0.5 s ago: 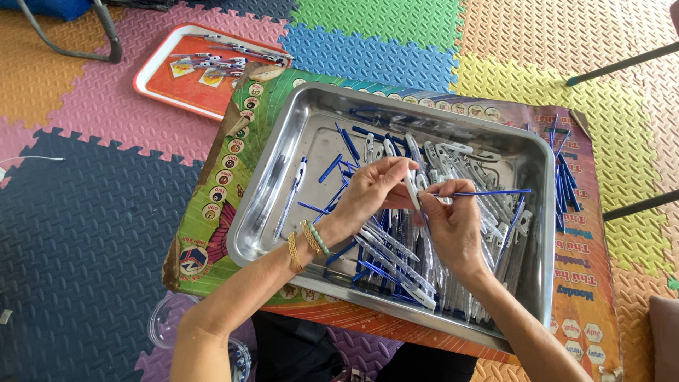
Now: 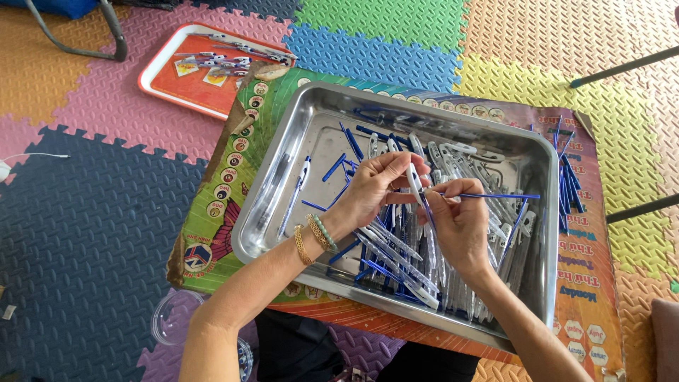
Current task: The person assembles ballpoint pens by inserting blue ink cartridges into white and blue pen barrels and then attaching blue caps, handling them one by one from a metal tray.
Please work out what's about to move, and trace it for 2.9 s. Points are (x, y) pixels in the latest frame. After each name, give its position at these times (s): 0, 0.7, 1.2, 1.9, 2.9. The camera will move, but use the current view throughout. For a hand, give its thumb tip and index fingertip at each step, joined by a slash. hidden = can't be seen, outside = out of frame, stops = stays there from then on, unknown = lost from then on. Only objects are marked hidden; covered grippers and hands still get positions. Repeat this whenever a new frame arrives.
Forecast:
blue ink cartridge: (488, 195) (484, 205) (486, 193) (437, 189) (458, 172)
left hand: (409, 155)/(424, 156) (417, 161)/(429, 162) (414, 164)/(420, 167) (393, 189)/(405, 169) (378, 185)/(368, 183)
right hand: (431, 193)/(447, 193) (420, 202)/(438, 204) (422, 197)/(442, 197) (436, 211)/(435, 207) (445, 207)/(444, 196)

